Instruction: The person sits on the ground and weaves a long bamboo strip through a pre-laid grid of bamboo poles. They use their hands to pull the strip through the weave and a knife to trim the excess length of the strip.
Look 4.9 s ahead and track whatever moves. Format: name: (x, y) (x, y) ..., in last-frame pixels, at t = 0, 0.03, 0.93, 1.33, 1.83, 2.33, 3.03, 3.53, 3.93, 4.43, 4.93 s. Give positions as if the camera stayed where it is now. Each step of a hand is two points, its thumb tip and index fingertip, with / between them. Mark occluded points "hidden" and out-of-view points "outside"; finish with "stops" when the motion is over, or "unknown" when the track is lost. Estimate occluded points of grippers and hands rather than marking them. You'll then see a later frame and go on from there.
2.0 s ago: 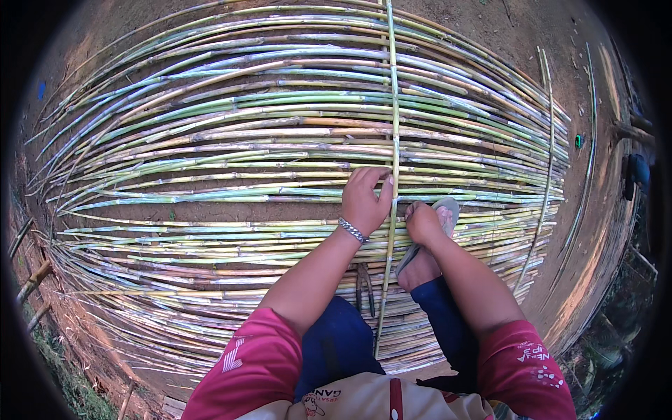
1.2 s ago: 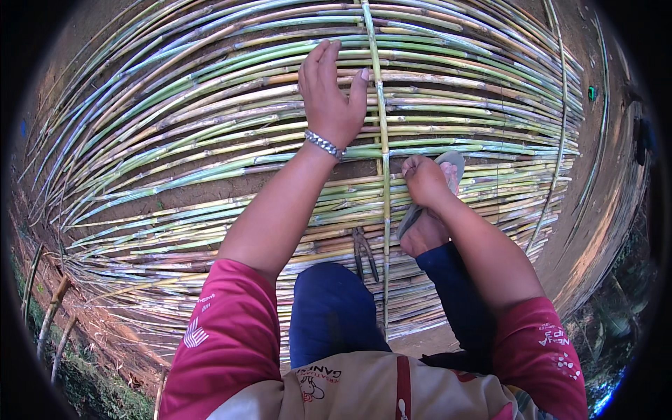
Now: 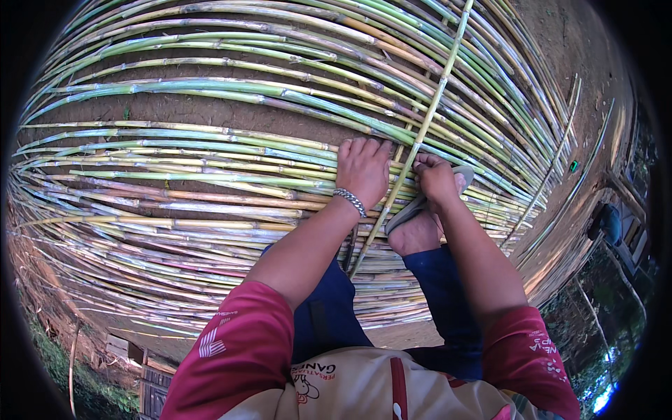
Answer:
left hand: (388, 162)/(388, 144) (388, 163)/(388, 144) (387, 163)/(388, 144) (388, 164)/(388, 144) (387, 163)/(388, 145) (386, 163)/(389, 148) (385, 149)/(383, 146) (383, 151)/(380, 147) (379, 154)/(380, 150) (373, 159)/(380, 153) (375, 164)/(377, 160)

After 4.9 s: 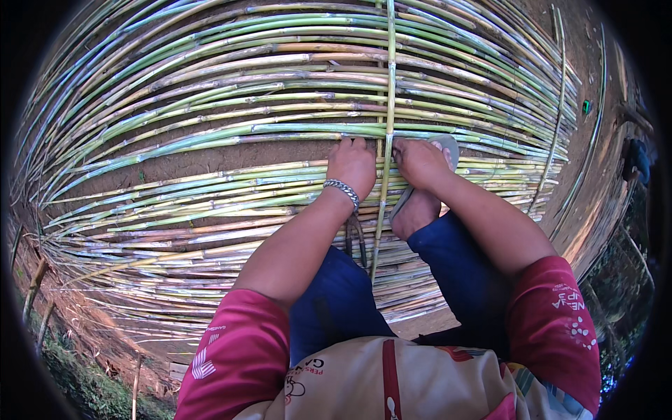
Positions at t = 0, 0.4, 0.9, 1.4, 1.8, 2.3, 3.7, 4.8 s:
thin metal tie wire: (395, 151) (392, 158) (393, 155) (393, 153) (393, 154) (393, 154) (403, 179) (395, 166)
left hand: (363, 162)/(366, 157) (362, 161)/(360, 162) (354, 168)/(355, 166) (365, 161)/(370, 155) (372, 155)/(367, 158) (374, 150)/(366, 157) (391, 175)/(388, 163) (387, 170)/(388, 166)
right hand: (401, 156)/(396, 149) (399, 164)/(395, 159) (396, 156)/(388, 149) (397, 153)/(391, 151) (396, 155)/(395, 153) (400, 159)/(394, 154) (411, 186)/(411, 188) (393, 164)/(397, 166)

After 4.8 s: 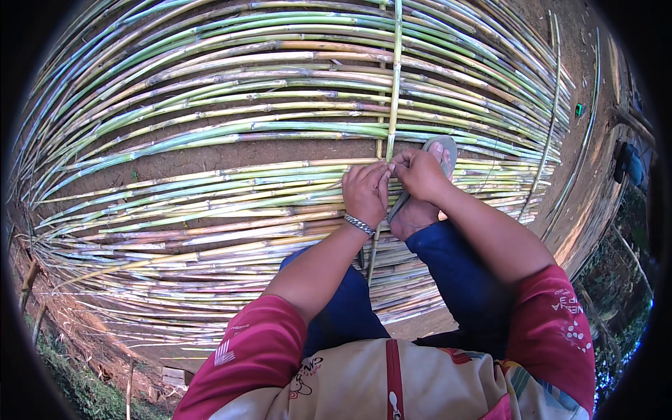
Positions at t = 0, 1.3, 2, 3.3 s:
thin metal tie wire: (393, 168) (396, 155) (441, 151) (456, 182)
metal pliers: (361, 257) (361, 257) (361, 257) (347, 249)
left hand: (386, 173)/(387, 168) (363, 162)/(397, 136) (362, 157)/(394, 138) (347, 228)/(357, 224)
right hand: (391, 166)/(395, 169) (386, 155)/(384, 164) (394, 168)/(396, 159) (459, 193)/(457, 180)

